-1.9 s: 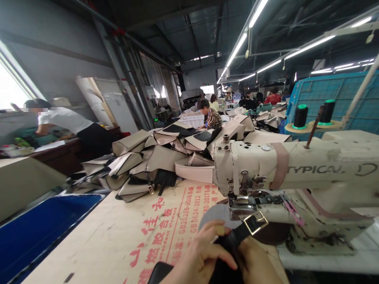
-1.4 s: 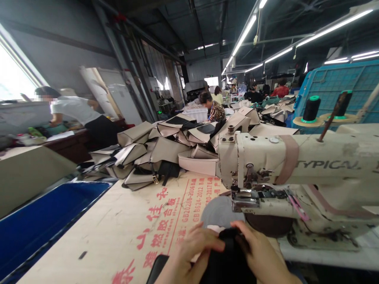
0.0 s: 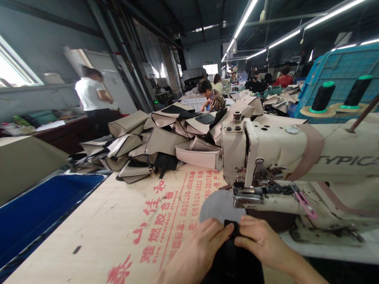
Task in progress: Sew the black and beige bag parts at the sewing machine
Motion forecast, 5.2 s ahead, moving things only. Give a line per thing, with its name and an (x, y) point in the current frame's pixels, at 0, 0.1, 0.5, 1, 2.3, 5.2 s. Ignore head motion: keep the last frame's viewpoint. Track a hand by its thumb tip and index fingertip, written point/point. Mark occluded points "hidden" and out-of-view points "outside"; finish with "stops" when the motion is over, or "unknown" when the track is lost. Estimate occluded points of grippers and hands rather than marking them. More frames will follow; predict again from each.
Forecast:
black and beige bag with buckle strap: (230, 260) (230, 260) (226, 260) (226, 267) (227, 268) (189, 221)
left hand: (224, 242)/(237, 231) (224, 241)/(236, 237) (223, 229)/(228, 233) (224, 228)/(229, 234) (225, 223)/(232, 224) (233, 200)/(228, 204)
right hand: (234, 240)/(244, 251) (233, 239)/(244, 250) (233, 230)/(231, 226) (233, 231)/(230, 237) (238, 229)/(234, 216) (237, 198)/(229, 203)

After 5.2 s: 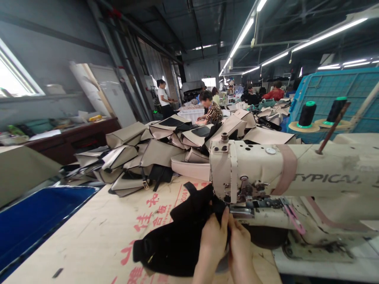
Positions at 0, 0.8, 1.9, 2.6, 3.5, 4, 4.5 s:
black and beige bag with buckle strap: (182, 238) (183, 234) (183, 231) (185, 230) (183, 231) (182, 231) (182, 225)
left hand: (226, 215)/(222, 219) (222, 204)/(223, 220) stops

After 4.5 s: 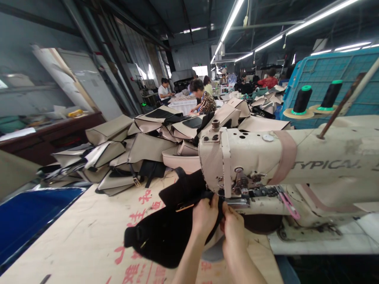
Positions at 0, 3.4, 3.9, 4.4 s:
black and beige bag with buckle strap: (175, 224) (180, 213) (180, 215) (135, 228)
left hand: (216, 196)/(216, 208) (213, 193)/(216, 199) (206, 194)/(206, 199) (174, 206)/(174, 218)

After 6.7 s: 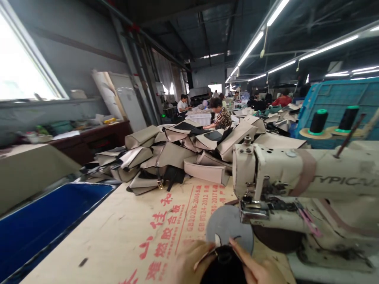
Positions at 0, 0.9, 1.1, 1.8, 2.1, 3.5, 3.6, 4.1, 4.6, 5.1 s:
black and beige bag with buckle strap: (222, 268) (252, 263) (249, 262) (248, 262) (242, 260) (248, 279) (249, 278) (223, 240) (209, 234) (206, 240)
left hand: (214, 256)/(219, 249) (245, 236)/(247, 241) (238, 234)/(239, 231) (236, 237)/(251, 233) (237, 231)/(247, 235) (232, 230)/(234, 245) (234, 227)/(235, 241) unknown
right hand: (249, 266)/(231, 241) (258, 242)/(249, 236) (252, 242)/(251, 252) (253, 242)/(256, 253) (251, 240)/(243, 234) (253, 237)/(248, 243) (254, 236)/(249, 243) (245, 216)/(238, 221) (243, 212)/(239, 214) (243, 214)/(238, 215)

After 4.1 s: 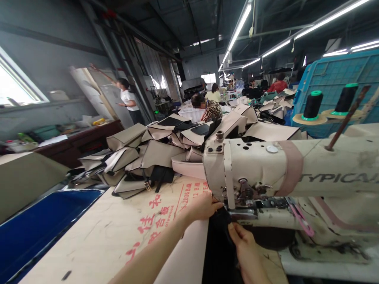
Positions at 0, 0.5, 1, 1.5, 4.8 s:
black and beige bag with buckle strap: (204, 252) (187, 250) (184, 254) (185, 247) (172, 264)
right hand: (229, 223)/(222, 228) (227, 218)/(224, 220) (227, 222)/(223, 221) (228, 217)/(224, 215) (264, 257)/(268, 247)

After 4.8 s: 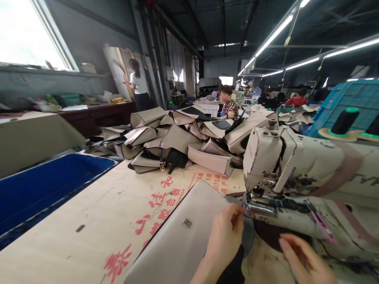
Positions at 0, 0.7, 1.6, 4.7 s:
left hand: (238, 215)/(246, 215) (244, 198)/(248, 194) (236, 215)/(240, 208) (265, 255)/(267, 263)
right hand: (283, 243)/(284, 237) (254, 196)/(255, 200) (253, 218)/(245, 210) (286, 270)/(271, 261)

